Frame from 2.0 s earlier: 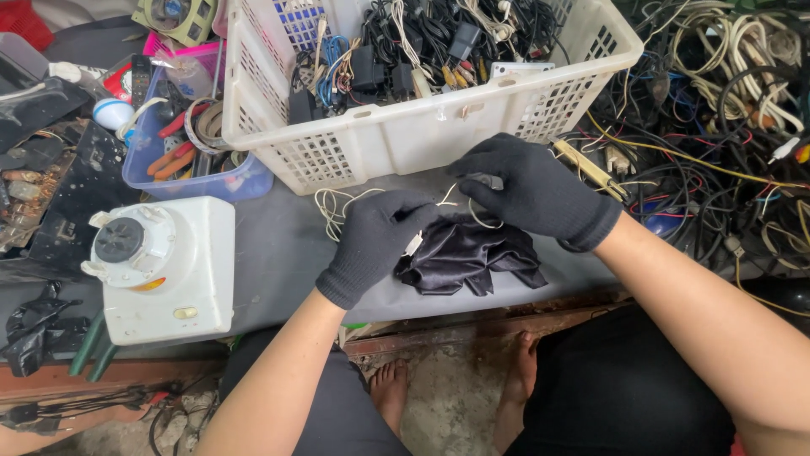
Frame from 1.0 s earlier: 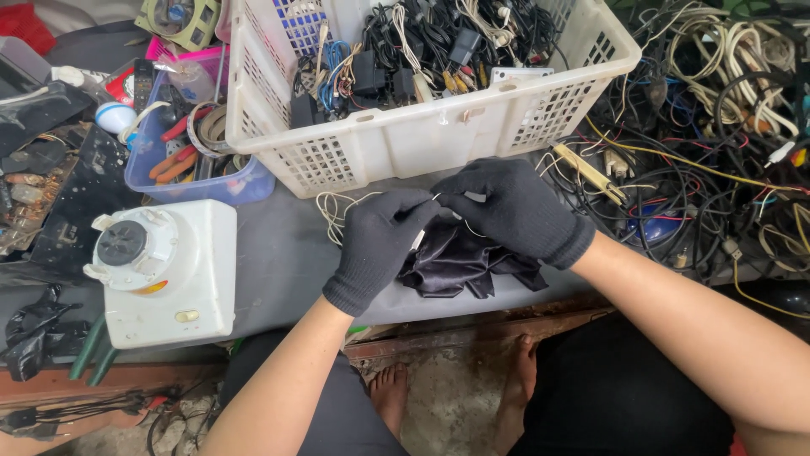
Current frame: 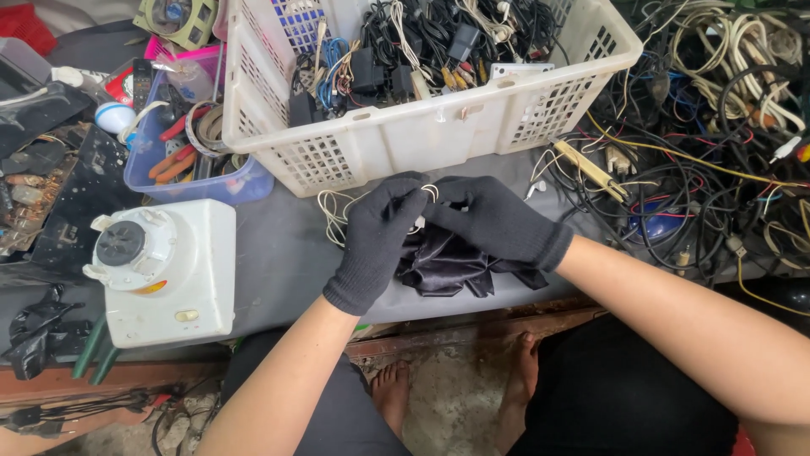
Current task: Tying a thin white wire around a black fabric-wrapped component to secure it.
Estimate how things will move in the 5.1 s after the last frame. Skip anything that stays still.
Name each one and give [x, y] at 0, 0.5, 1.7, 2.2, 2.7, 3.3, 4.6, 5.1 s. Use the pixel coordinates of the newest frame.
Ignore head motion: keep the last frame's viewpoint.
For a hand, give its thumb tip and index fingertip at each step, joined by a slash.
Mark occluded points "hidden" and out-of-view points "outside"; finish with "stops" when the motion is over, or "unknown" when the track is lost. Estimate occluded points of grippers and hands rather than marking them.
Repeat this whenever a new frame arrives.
white wired earphones: [424, 209] [417, 213] [417, 203] [422, 207] [422, 197] [405, 212] [431, 202] [428, 184]
left hand: [425, 188]/[424, 183] [417, 185]/[418, 179] [409, 173]/[425, 183] [417, 187]/[424, 155] [421, 185]/[417, 160] [392, 181]/[399, 179] [460, 203]/[461, 207] [422, 184]/[428, 212]
right hand: [417, 209]/[414, 211] [409, 212]/[407, 233] [424, 203]/[433, 228] [409, 204]/[422, 236] [419, 203]/[418, 224] [434, 176]/[441, 195] [433, 194]/[434, 178] [458, 144]/[465, 177]

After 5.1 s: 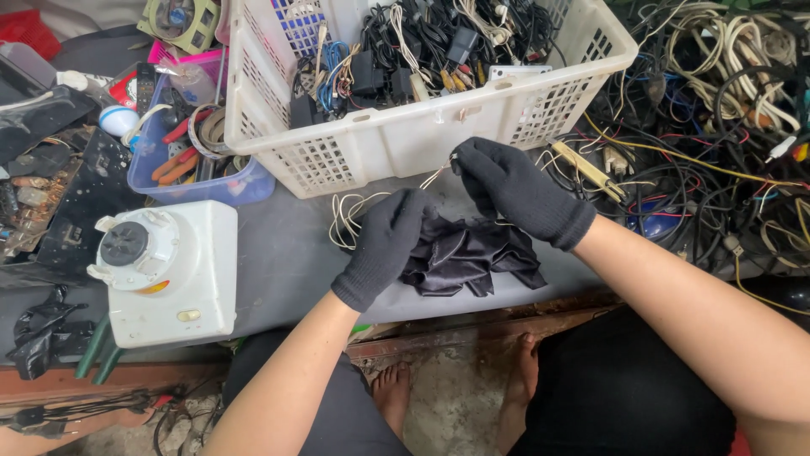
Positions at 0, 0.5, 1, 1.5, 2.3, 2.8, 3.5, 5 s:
white wired earphones: [428, 184] [432, 188] [419, 172] [428, 199] [422, 224] [431, 213] [441, 209] [438, 215]
left hand: [421, 184]/[428, 211] [418, 189]/[421, 213] [403, 181]/[404, 202] [415, 189]/[429, 197] [410, 199]/[430, 209] [428, 195]/[425, 215] [444, 222]/[439, 237] [439, 221]/[426, 233]
right hand: [457, 144]/[464, 176] [472, 150]/[490, 178] [473, 129]/[471, 157] [443, 185]/[441, 191] [419, 197]/[424, 192] [436, 181]/[438, 191] [423, 196]/[413, 208] [442, 222]/[461, 222]

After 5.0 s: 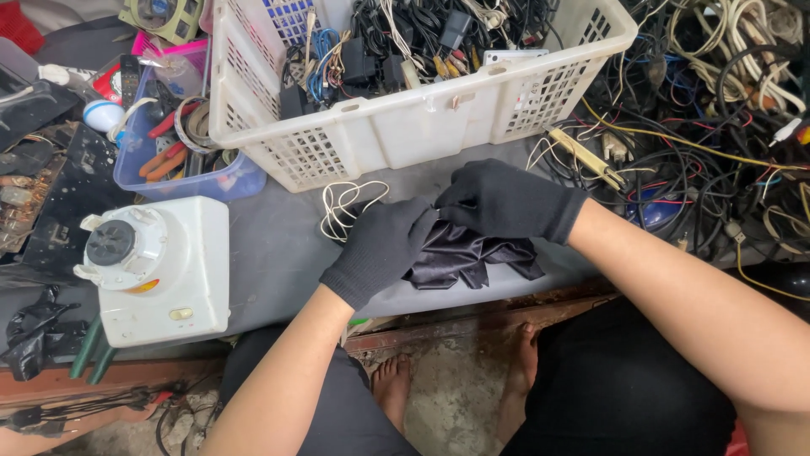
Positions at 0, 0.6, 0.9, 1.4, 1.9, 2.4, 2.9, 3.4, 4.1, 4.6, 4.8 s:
white wired earphones: [434, 208] [439, 212] [430, 194] [426, 180] [426, 194] [440, 197] [445, 171] [427, 195] [439, 211] [463, 203] [452, 215]
left hand: [435, 215]/[422, 226] [436, 225]/[424, 225] [445, 205]/[427, 208] [421, 192]/[408, 186] [438, 196]/[429, 198] [395, 182]/[388, 181] [404, 185]/[395, 185] [428, 193]/[420, 191] [428, 195]/[417, 200] [405, 185]/[398, 192] [425, 192]/[411, 190]
right hand: [438, 216]/[457, 215] [453, 215]/[461, 208] [446, 188]/[463, 191] [486, 147]/[499, 156] [438, 186]/[418, 178] [507, 168]/[518, 161] [477, 150]/[486, 154] [427, 187]/[412, 189] [414, 194]/[405, 174] [469, 133]/[451, 135] [420, 186]/[427, 217]

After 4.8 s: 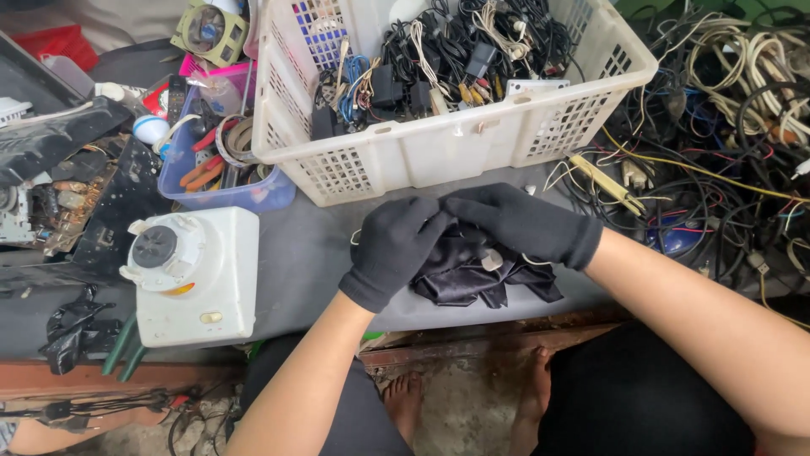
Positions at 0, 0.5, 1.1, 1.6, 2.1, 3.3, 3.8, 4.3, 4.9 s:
white wired earphones: [475, 234] [501, 195] [481, 213] [510, 197] [474, 240] [471, 237] [459, 237] [450, 242] [446, 239]
left hand: [449, 211]/[435, 209] [406, 193]/[394, 204] [440, 206]/[430, 212] [429, 199]/[435, 204] [442, 200]/[444, 212] [435, 197]/[439, 191] [418, 187]/[429, 179] [412, 187]/[422, 169] [399, 180]/[406, 171]
right hand: [445, 206]/[451, 235] [550, 146]/[553, 152] [468, 190]/[466, 187] [537, 109]/[532, 118] [457, 204]/[451, 207] [434, 198]/[429, 215] [434, 222]/[437, 245] [430, 234]/[440, 261] [434, 227]/[439, 254]

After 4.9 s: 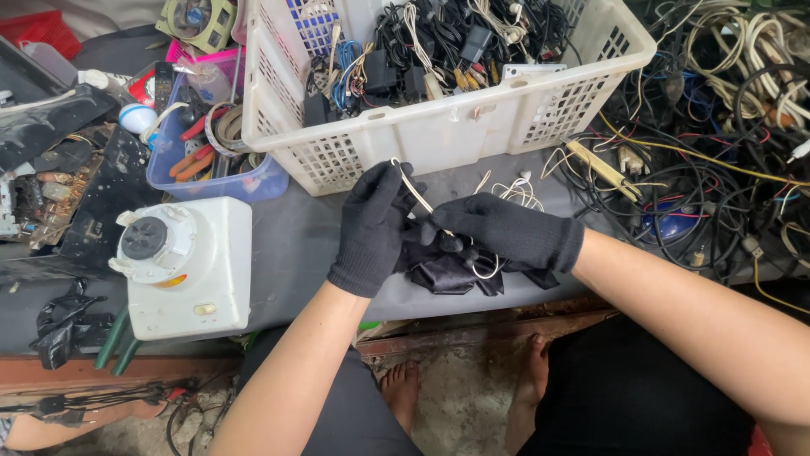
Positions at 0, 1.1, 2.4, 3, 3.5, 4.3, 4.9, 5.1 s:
white wired earphones: [443, 228] [443, 202] [448, 230] [449, 210] [489, 176] [431, 212] [450, 238] [446, 223]
left hand: [395, 169]/[401, 160] [409, 173]/[441, 168] [373, 164]/[381, 196] [417, 191]/[404, 175] [417, 182]/[427, 205] [385, 160]/[401, 146] [429, 185]/[437, 176] [444, 177]/[450, 175]
right hand: [430, 215]/[436, 243] [429, 200]/[442, 226] [428, 242]/[421, 235] [439, 219]/[448, 210] [508, 144]/[517, 150] [435, 227]/[441, 230] [429, 198]/[430, 190] [432, 204]/[429, 196]

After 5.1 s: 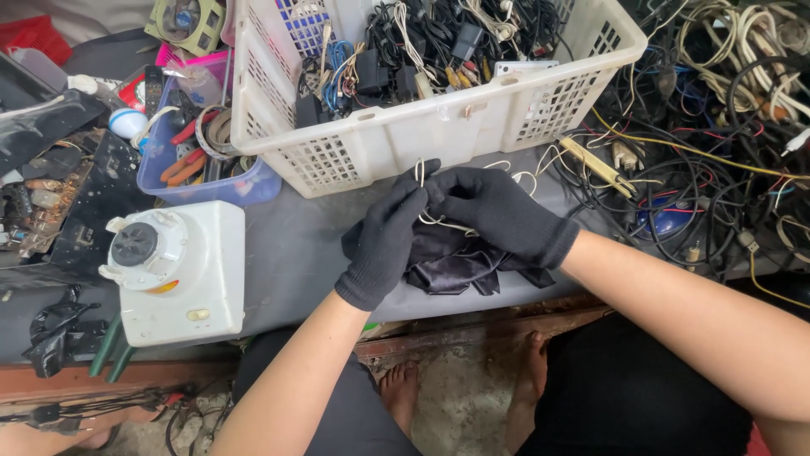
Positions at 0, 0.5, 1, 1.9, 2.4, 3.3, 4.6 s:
white wired earphones: [439, 220] [437, 216] [461, 216] [450, 221] [437, 205] [435, 205] [445, 190]
left hand: [436, 174]/[443, 171] [434, 193]/[436, 181] [442, 193]/[436, 184] [424, 172]/[422, 178] [404, 171]/[417, 163] [394, 166]/[401, 162] [426, 169]/[442, 172]
right hand: [425, 202]/[422, 194] [432, 179]/[426, 169] [447, 182]/[438, 175] [408, 200]/[401, 207] [408, 201]/[409, 221] [413, 207]/[417, 232] [420, 195]/[433, 218]

